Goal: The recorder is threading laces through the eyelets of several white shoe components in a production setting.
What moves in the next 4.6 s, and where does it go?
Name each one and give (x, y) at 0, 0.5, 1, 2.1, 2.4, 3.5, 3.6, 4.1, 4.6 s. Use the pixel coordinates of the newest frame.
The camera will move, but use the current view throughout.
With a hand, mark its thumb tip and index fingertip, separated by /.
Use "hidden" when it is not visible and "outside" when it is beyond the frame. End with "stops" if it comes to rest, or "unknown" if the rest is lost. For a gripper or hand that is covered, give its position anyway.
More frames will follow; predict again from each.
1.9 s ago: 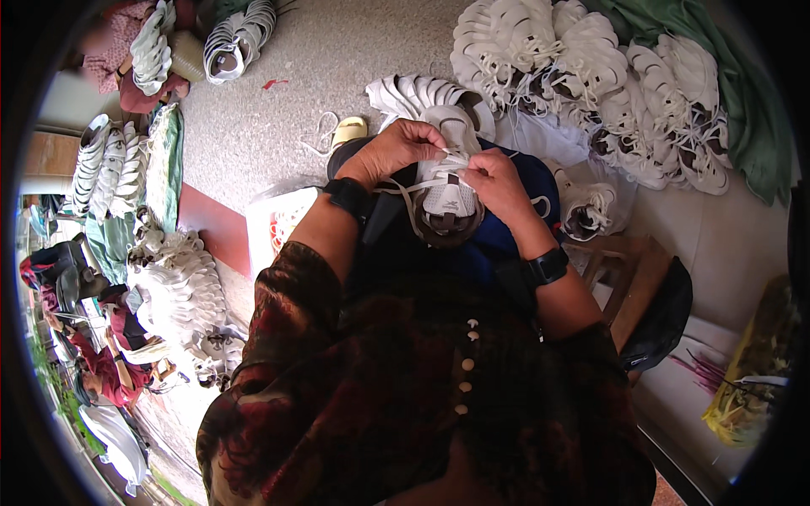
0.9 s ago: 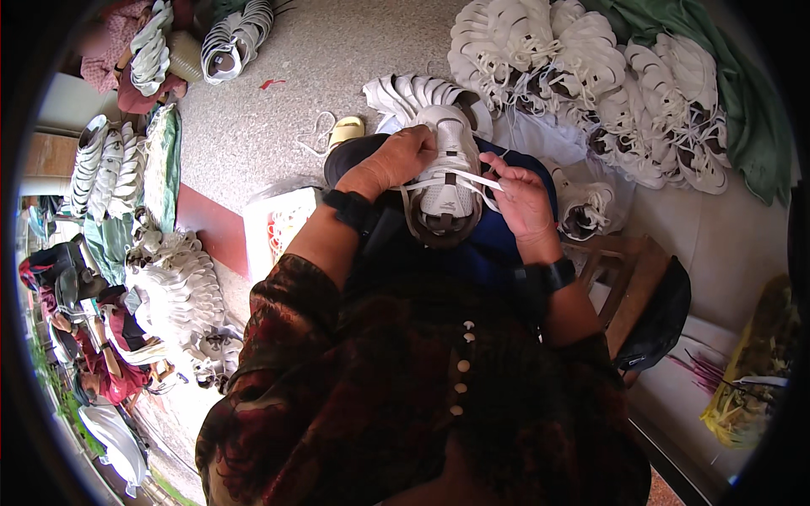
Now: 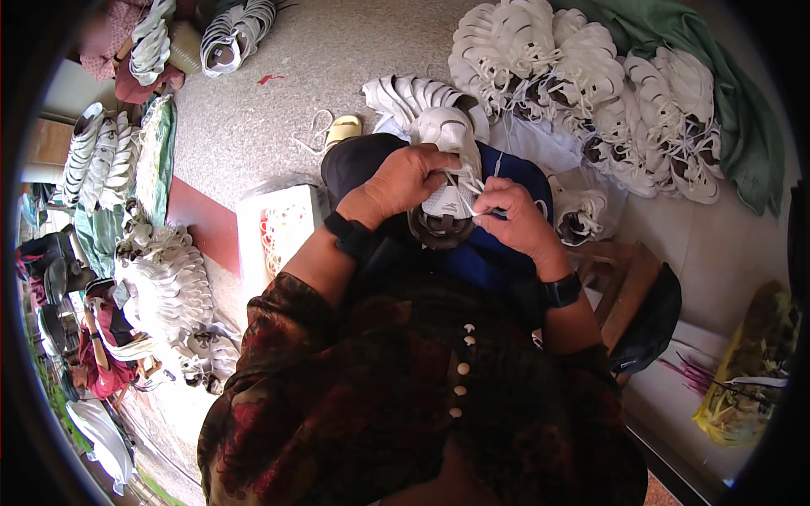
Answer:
white shoelace: (466, 185) (464, 183) (465, 167) (426, 180) (420, 185) (425, 187) (427, 184) (450, 179) (454, 176)
left hand: (440, 177)/(452, 164) (436, 177)/(439, 173) (438, 181)/(431, 170) (358, 186)/(351, 190) (319, 197)/(321, 204) (345, 204)/(339, 204) (338, 198)/(334, 195) (317, 202)/(317, 199) (217, 236)/(216, 236)
right hand: (478, 217)/(485, 214) (480, 203)/(487, 209) (500, 144)/(499, 141) (475, 199)/(483, 184) (477, 199)/(479, 174) (485, 199)/(476, 184) (494, 196)/(486, 185) (547, 207)/(546, 205) (663, 224)/(663, 222)

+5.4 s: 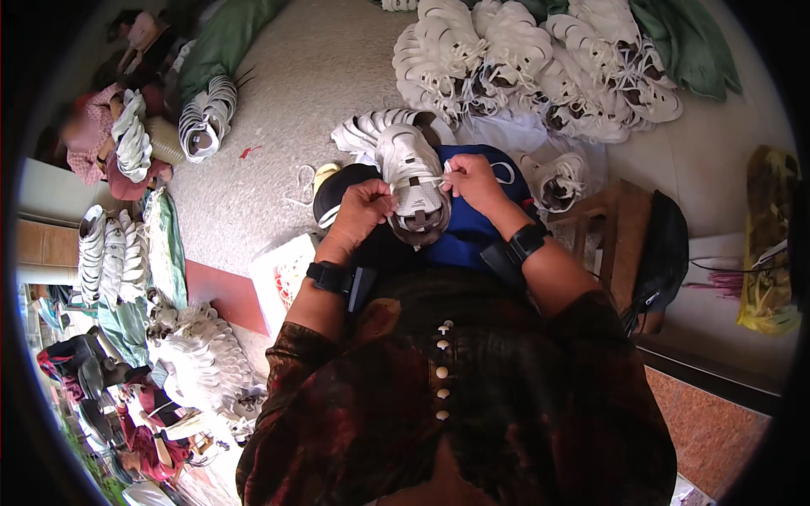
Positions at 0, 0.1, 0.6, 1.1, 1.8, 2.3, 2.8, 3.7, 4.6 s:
white shoe upper: (415, 185) (415, 185) (411, 184) (407, 161) (410, 186) (423, 181) (427, 191) (412, 152) (416, 155)
white shoelace: (420, 181) (419, 181) (413, 177) (436, 165) (428, 167) (443, 162) stops
left hand: (395, 199)/(395, 202) (393, 197)/(393, 200) (391, 199)/(389, 201) (428, 190)/(427, 189) (351, 194)/(356, 190) (419, 187)/(411, 186) (432, 173)/(425, 177) (434, 175)/(429, 178) (437, 177)/(433, 178)
right hand: (444, 177)/(450, 183) (443, 174)/(450, 180) (432, 179)/(437, 177) (438, 195)/(440, 183) (445, 180)/(440, 174) (444, 178)/(444, 179) (446, 174)/(446, 173) (448, 172)/(449, 174) (439, 165)/(439, 169)

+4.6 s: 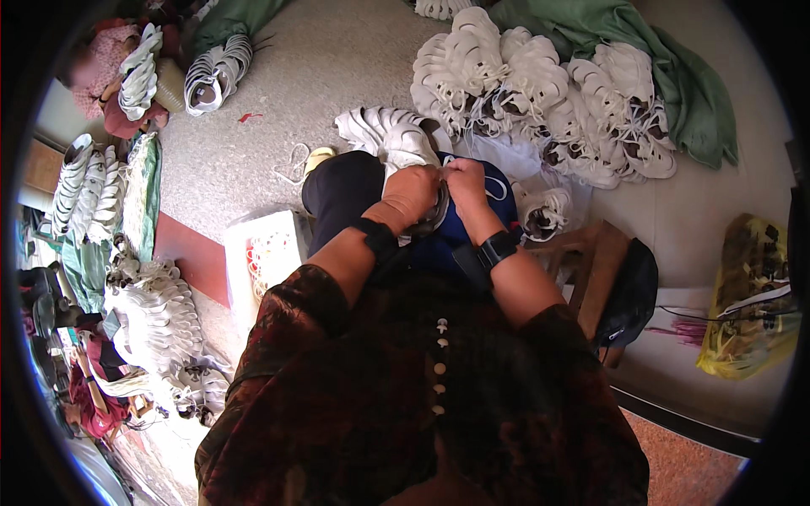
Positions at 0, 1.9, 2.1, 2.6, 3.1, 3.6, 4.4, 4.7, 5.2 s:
white shoe upper: (418, 157) (406, 178) (403, 176) (405, 173) (405, 172) (406, 167) (412, 153) (412, 181) (412, 181)
white shoelace: (445, 170) (391, 169) (397, 190) (399, 193) (404, 199) (400, 194) (443, 176) (421, 182) (419, 180)
left hand: (436, 181)/(431, 181) (339, 178)/(338, 173) (389, 173)/(387, 169) (385, 172)/(382, 170) (394, 172)/(386, 173) (386, 184)/(388, 177) (424, 201)/(416, 194) (335, 180)/(335, 174) (291, 202)/(293, 201)
right hand: (438, 171)/(437, 174) (408, 190)/(410, 184) (407, 188)/(408, 181) (406, 189)/(408, 179) (410, 187)/(405, 177) (406, 185)/(406, 181) (438, 221)/(439, 230) (515, 184)/(515, 194) (544, 197)/(544, 197)

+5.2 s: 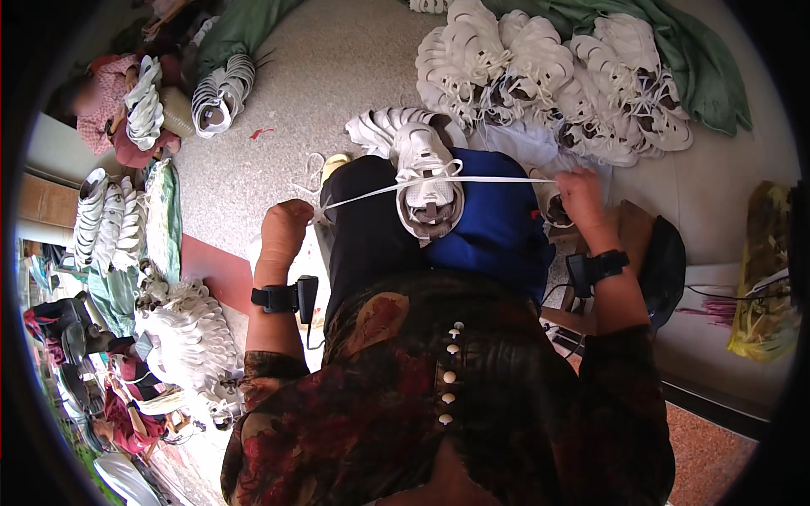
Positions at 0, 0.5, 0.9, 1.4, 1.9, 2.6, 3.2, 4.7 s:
white shoe upper: (427, 180) (427, 180) (427, 180) (427, 165) (425, 161) (422, 170) (423, 168) (430, 173)
white shoelace: (433, 178) (431, 179) (429, 179) (444, 171) (445, 169) (405, 175) (455, 166) (439, 173)
left hand: (308, 214)/(310, 213) (290, 231)/(285, 232) (365, 210)/(364, 210) (445, 193)/(445, 199) (450, 192)/(453, 198) (345, 171)/(347, 176) (398, 182)/(398, 177) (398, 196)/(397, 175)
right hand: (562, 183)/(562, 183) (558, 169)/(560, 172) (461, 178)/(467, 185) (455, 178)/(458, 178) (458, 185)/(461, 189) (422, 187)/(425, 191) (413, 192)/(417, 198) (440, 232)/(437, 230)

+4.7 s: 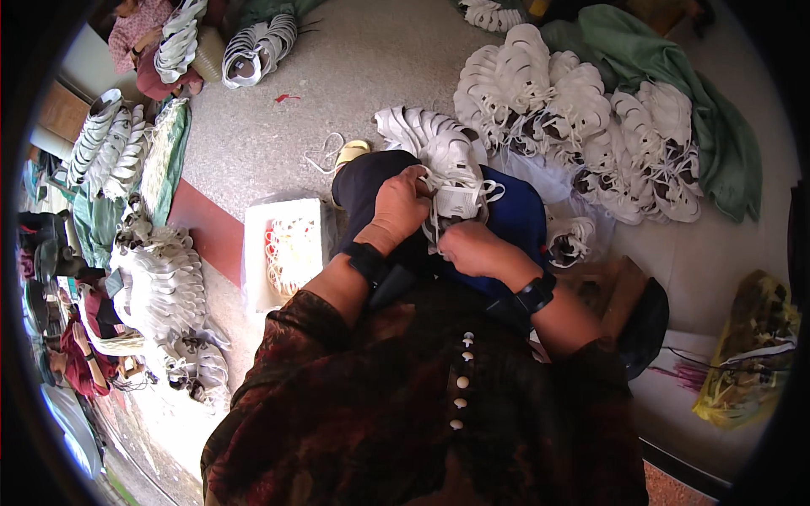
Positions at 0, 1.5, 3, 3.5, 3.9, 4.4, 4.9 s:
white shoe upper: (456, 183) (454, 186) (536, 165) (572, 234) stops
white shoelace: (462, 186) (471, 183) (570, 186) (576, 237) stops
stack of white shoe uppers: (452, 133) (452, 133) (450, 122) (447, 179) (444, 184) (450, 167) (454, 181)
left hand: (422, 198)/(425, 177) (396, 182)/(397, 181) (443, 165)/(425, 138) (435, 220)/(441, 182) (447, 248)/(461, 235) (452, 183)/(445, 161) (384, 181)/(391, 176)
right hand: (454, 243)/(451, 241) (463, 238)/(463, 215) (529, 218)/(541, 191) (470, 211)/(466, 205) (458, 194)/(483, 172) (444, 200)/(465, 170) (503, 197)/(515, 177)

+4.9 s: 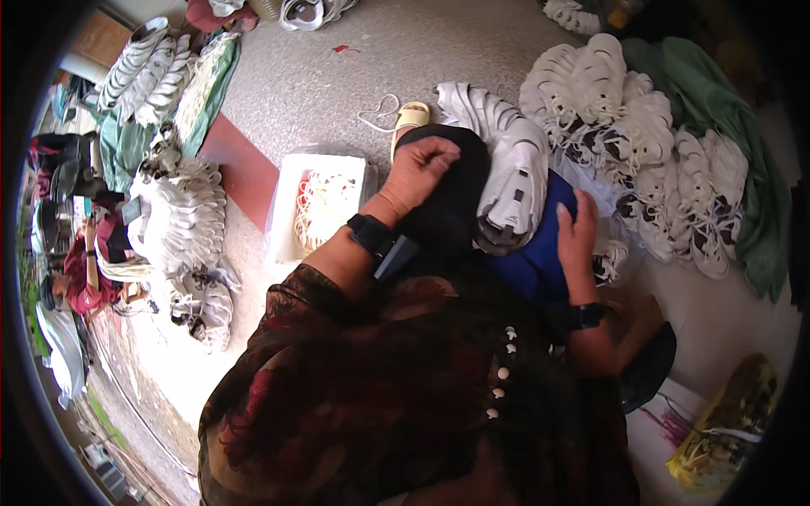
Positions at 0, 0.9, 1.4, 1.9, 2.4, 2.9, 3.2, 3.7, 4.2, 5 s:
white shoelace: hidden (335, 218) (370, 172) (485, 220) (449, 199) (518, 197) (517, 192) (512, 167) stops
left hand: (445, 160)/(453, 157) (342, 230)/(345, 229) (379, 177)/(383, 176) (434, 195)/(435, 192) (293, 180)/(290, 183) (543, 214)/(542, 191) (511, 195)/(513, 190) (497, 164)/(496, 162) stops
right hand: (559, 207)/(574, 191) (587, 224)/(597, 211) (566, 210)/(580, 190) (532, 243)/(528, 243) (556, 220)/(553, 223) (512, 206)/(510, 204) (523, 195)/(526, 198) (517, 176)/(532, 175) stops

